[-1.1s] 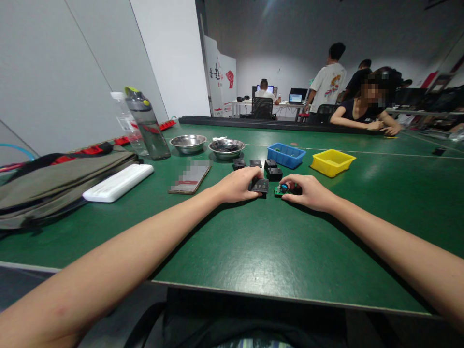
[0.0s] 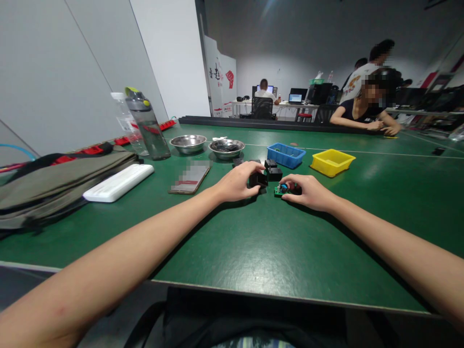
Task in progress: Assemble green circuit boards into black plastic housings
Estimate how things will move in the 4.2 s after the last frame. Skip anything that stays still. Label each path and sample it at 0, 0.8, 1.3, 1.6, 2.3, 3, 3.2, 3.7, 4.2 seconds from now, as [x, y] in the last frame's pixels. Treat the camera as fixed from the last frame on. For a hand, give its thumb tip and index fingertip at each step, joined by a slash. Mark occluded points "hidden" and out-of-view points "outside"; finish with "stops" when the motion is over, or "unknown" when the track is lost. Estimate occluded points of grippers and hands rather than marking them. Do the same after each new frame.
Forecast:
left hand: [258, 187]/[264, 172] [262, 195]/[258, 184] [258, 193]/[262, 183] stops

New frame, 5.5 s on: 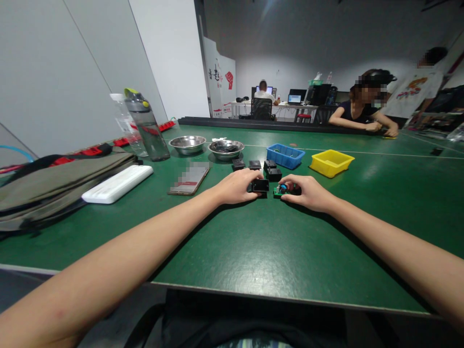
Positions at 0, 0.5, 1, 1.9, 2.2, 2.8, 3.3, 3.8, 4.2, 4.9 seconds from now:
green circuit board with blue component: [281, 190] [286, 173] [284, 175] [277, 187] [276, 186] [277, 186] [281, 189] [280, 190] [273, 180] [277, 176]
left hand: [258, 194]/[261, 183] [257, 194]/[261, 184] [259, 195]/[261, 184] [271, 193]/[270, 183] [271, 192]/[270, 183] [270, 193]/[270, 183] [259, 199]/[256, 188] [254, 195]/[254, 187] [254, 192]/[258, 182] [257, 192]/[260, 182]
right hand: [281, 197]/[279, 188] [289, 169]/[289, 182] [286, 173]/[286, 180] [278, 192]/[275, 184] [279, 191]/[279, 185] [279, 193]/[280, 185] [279, 196]/[286, 188] [280, 196]/[284, 186] [272, 186]/[277, 177] [278, 180]/[281, 174]

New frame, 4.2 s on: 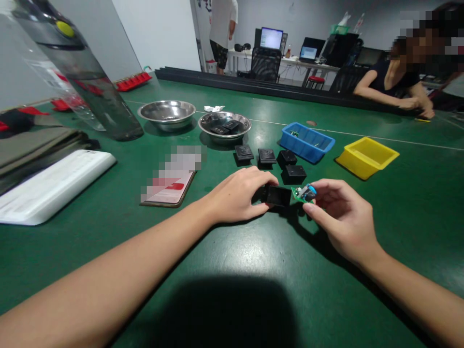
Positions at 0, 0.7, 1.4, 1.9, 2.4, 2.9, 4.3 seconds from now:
green circuit board with blue component: [304, 194] [310, 188] [320, 187] [327, 188] [330, 192] [323, 208] [317, 205]
left hand: [268, 203]/[276, 189] [273, 203]/[278, 188] [274, 206]/[282, 190] [276, 207]/[283, 191] stops
right hand: [303, 205]/[311, 190] [313, 198]/[314, 184] [330, 182]/[319, 189] [325, 190]/[325, 184] [339, 189]/[329, 182] [321, 222]/[317, 188] [312, 217]/[319, 199]

